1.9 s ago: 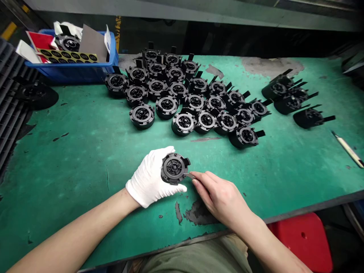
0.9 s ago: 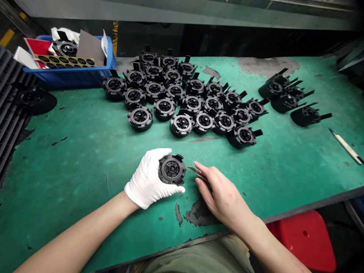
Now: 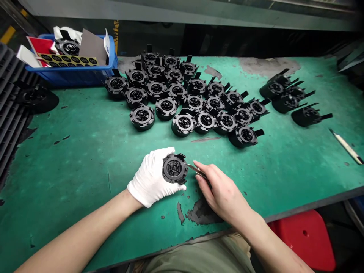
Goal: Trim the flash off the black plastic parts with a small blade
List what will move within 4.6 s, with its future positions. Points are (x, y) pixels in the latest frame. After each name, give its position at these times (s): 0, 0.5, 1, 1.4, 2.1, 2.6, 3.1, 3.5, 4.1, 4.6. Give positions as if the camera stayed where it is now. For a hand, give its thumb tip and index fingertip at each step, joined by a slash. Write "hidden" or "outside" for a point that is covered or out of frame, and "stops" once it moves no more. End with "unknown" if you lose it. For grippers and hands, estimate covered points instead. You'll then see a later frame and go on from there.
small knife with cream handle: (200, 172) (197, 169) (192, 170) (191, 169) (189, 168) stops
right hand: (199, 178)/(194, 163) (201, 177)/(192, 164) (198, 177)/(190, 163) (203, 176)/(189, 162) (208, 176)/(191, 164) (207, 175)/(191, 163) (210, 174)/(191, 161) (208, 171)/(190, 162) (204, 167)/(192, 164) (208, 170)/(191, 162)

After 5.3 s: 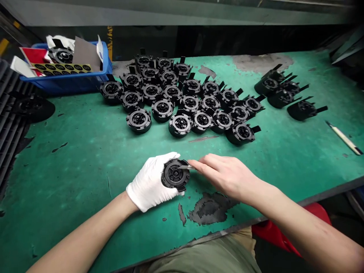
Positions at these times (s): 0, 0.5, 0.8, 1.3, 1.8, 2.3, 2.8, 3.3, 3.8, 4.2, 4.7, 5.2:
round black plastic part: (176, 174) (178, 178) (179, 179) (180, 179) (181, 182) (185, 182) (182, 184) (182, 185) (182, 185) (182, 185) (182, 183) (171, 172)
small knife with cream handle: (190, 167) (193, 163) (191, 164) (190, 163) (190, 165) (207, 166) (198, 175) (197, 174) (198, 174) (198, 174) (200, 170) (196, 188)
left hand: (180, 189)/(177, 154) (187, 198)/(180, 159) (187, 194)/(182, 169) (187, 194)/(181, 173) (187, 194)/(183, 174) (185, 197)/(183, 164) (173, 185)/(185, 165) (173, 185)/(185, 166) (175, 185)/(185, 166) (174, 185)/(185, 167) (173, 184)/(183, 166) (163, 167)/(163, 156)
right hand: (208, 167)/(192, 161) (200, 164)/(193, 159) (199, 163)/(191, 161) (197, 161)/(193, 164) (199, 160)/(193, 162) (216, 169)/(207, 164) (210, 172)/(199, 172) (208, 172)/(200, 172) (208, 173)/(199, 172) (208, 173)/(199, 173) (211, 169)/(203, 166) (203, 193)/(194, 181)

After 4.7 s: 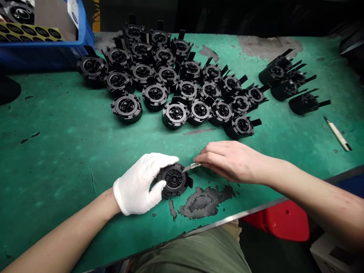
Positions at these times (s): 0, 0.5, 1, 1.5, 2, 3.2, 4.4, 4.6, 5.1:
round black plastic part: (174, 180) (163, 168) (167, 169) (176, 171) (177, 171) (178, 179) (178, 180) (179, 180) (171, 174)
small knife with cream handle: (195, 165) (189, 184) (204, 177) (204, 167) (195, 168) (194, 167) (197, 165) (205, 169) (198, 173)
left hand: (165, 180)/(177, 162) (154, 162)/(154, 150) (167, 178)/(161, 146) (175, 187)/(172, 159) (177, 192)/(176, 153) (178, 195)/(179, 162) (178, 194)/(178, 167) (177, 196)/(183, 158) (179, 196)/(170, 164)
right hand: (207, 165)/(198, 161) (196, 190)/(187, 177) (205, 183)/(198, 169) (205, 175)/(200, 161) (205, 176)/(196, 163) (212, 170)/(191, 162) (213, 163)/(195, 159) (219, 170)/(204, 161) (209, 182)/(199, 166)

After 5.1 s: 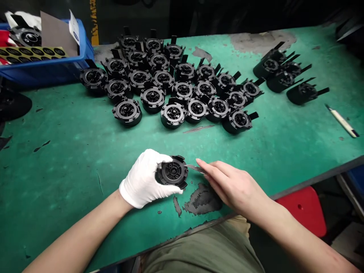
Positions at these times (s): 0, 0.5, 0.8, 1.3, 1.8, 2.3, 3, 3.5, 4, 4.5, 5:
round black plastic part: (173, 171) (173, 174) (173, 174) (174, 176) (172, 176) (174, 177) (169, 176) (168, 175) (173, 166) (190, 146) (173, 163)
small knife with cream handle: (199, 169) (191, 177) (190, 178) (190, 184) (199, 182) (201, 175) (192, 176) (189, 179) (199, 185) (194, 160) (198, 174)
left hand: (182, 192)/(171, 161) (179, 191)/(172, 153) (177, 181)/(173, 155) (164, 167)/(171, 156) (159, 159)/(167, 152) (165, 169)/(168, 151) (153, 155)/(163, 150) (152, 156)/(163, 149) (154, 155)/(163, 148) (145, 148)/(145, 136) (158, 162)/(158, 141)
right hand: (211, 177)/(199, 162) (198, 186)/(191, 171) (200, 189)/(192, 174) (199, 195)/(191, 181) (204, 191)/(195, 176) (204, 183)/(197, 168) (190, 178)/(183, 168) (185, 182)/(181, 169) (187, 169)/(183, 161) (205, 163)/(189, 156) (189, 170)/(186, 169)

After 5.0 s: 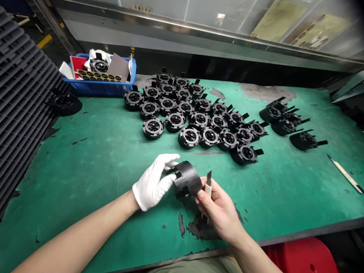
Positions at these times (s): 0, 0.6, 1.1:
round black plastic part: (187, 179) (182, 181) (180, 174)
small knife with cream handle: (207, 194) (200, 198) (205, 190)
left hand: (174, 176)/(176, 157) (181, 185)/(178, 159) (180, 183)/(172, 156)
right hand: (200, 188)/(196, 187) (195, 181)/(190, 185) (198, 178)/(193, 169)

